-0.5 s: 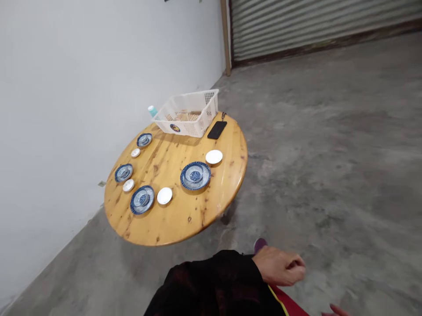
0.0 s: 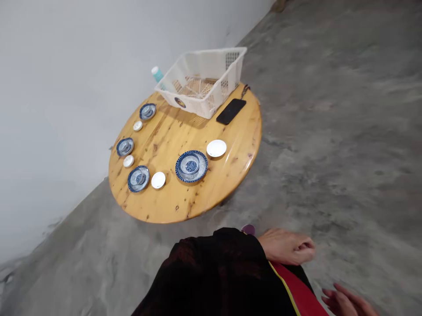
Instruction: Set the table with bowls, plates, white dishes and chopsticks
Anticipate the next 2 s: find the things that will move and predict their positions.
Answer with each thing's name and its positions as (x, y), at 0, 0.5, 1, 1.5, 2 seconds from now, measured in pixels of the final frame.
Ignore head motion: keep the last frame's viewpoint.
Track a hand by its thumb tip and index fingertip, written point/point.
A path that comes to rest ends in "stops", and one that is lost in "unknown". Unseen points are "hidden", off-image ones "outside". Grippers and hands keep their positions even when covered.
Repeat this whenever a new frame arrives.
left hand: (311, 254)/(316, 254) (246, 169)/(250, 172) (222, 154)/(228, 158) (226, 158)/(232, 162) (227, 160)/(235, 166)

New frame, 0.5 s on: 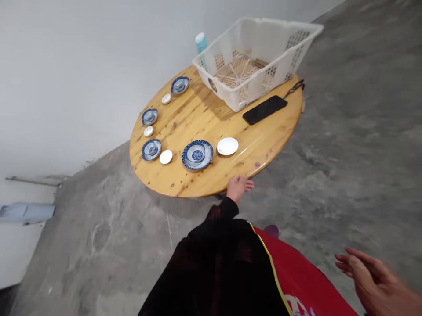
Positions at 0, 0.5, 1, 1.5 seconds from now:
left hand: (245, 176)/(248, 179) (231, 152)/(235, 158) (234, 158)/(238, 164) (233, 160)/(238, 168)
right hand: (344, 253)/(341, 252) (328, 212)/(328, 218) (292, 180)/(296, 185) (281, 170)/(285, 174)

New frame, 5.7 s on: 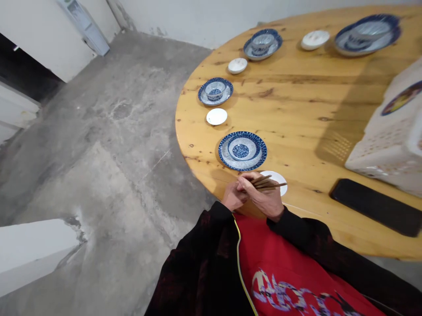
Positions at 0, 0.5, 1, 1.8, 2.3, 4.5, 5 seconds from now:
bundle of wooden chopsticks: (258, 183) (256, 179) (253, 178) (254, 181) (255, 180) (240, 173) (234, 175)
pair of wooden chopsticks: hidden hidden hidden hidden hidden (315, 175) (293, 178)
right hand: (239, 177)/(238, 183) (242, 174)/(239, 179) (244, 180)/(243, 173) (268, 178)/(265, 172) (270, 175)/(265, 171) (368, 158)/(384, 169) (333, 159)/(340, 160)

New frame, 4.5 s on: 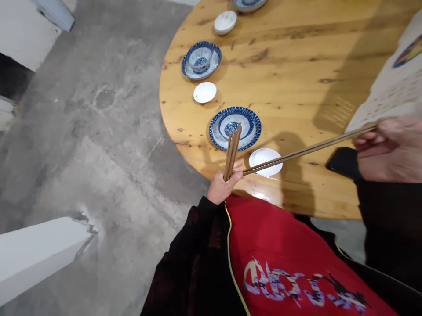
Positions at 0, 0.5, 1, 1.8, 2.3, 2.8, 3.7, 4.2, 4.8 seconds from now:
pair of wooden chopsticks: (310, 150) (286, 155) (286, 155) (280, 152) (279, 151) (274, 157) (269, 155) stops
left hand: (243, 172)/(242, 165) (241, 174)/(240, 177) (248, 177)/(246, 179) (244, 175)/(238, 184) stops
right hand: (370, 126)/(386, 135) (330, 130)/(338, 130) (336, 123)/(337, 124) (317, 128)/(319, 124) (317, 126)/(319, 123) (302, 136)/(307, 135) (294, 141)/(296, 136) (292, 139)/(293, 136) (288, 140)/(290, 136)

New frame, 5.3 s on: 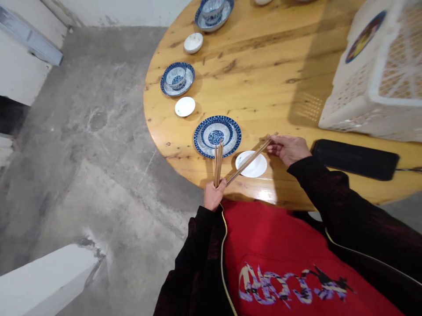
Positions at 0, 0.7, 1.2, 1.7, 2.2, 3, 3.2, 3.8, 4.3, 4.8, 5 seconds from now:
bundle of wooden chopsticks: (218, 167) (228, 171) (255, 185) (273, 199) (260, 217) (174, 207) (157, 205) (144, 169) (151, 144) (157, 129) (154, 133)
pair of wooden chopsticks: hidden hidden hidden hidden hidden (166, 207) (159, 180) (159, 123) (161, 118) (164, 119) (162, 129)
left hand: (226, 180)/(227, 184) (232, 186)/(235, 195) (259, 204)/(258, 215) (273, 216)/(272, 221) (262, 233)/(261, 241) (175, 218)/(176, 225) (161, 211)/(165, 220) (147, 174)/(151, 183) (153, 149)/(153, 158) (151, 133)/(160, 137) (148, 136)/(151, 149)
right hand: (266, 136)/(270, 138) (283, 175)/(283, 175) (288, 181)/(285, 169) (329, 210)/(329, 202) (300, 228)/(294, 219) (164, 196)/(179, 186) (157, 171)/(173, 165) (159, 118)/(165, 121) (159, 115)/(163, 121) (154, 103)/(161, 113) (161, 111)/(172, 125)

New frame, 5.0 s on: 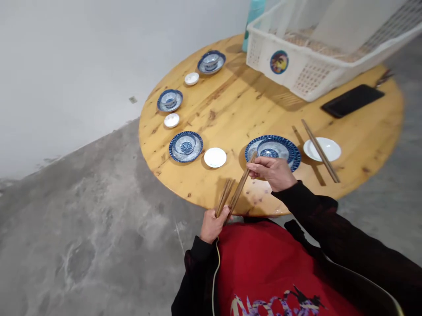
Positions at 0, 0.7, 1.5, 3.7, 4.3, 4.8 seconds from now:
bundle of wooden chopsticks: (224, 199) (229, 195) (202, 192) (197, 175) stops
pair of wooden chopsticks: (242, 184) (243, 180) (228, 175) (216, 158) stops
left hand: (229, 207)/(233, 219) (237, 202)/(241, 213) (214, 201)/(219, 208) (204, 182)/(209, 192) (206, 190)/(211, 195) (207, 188)/(211, 191)
right hand: (244, 165)/(251, 171) (245, 157)/(249, 162) (229, 155)/(237, 157) (222, 136)/(228, 137) (227, 179)/(231, 180) (231, 179)/(233, 181)

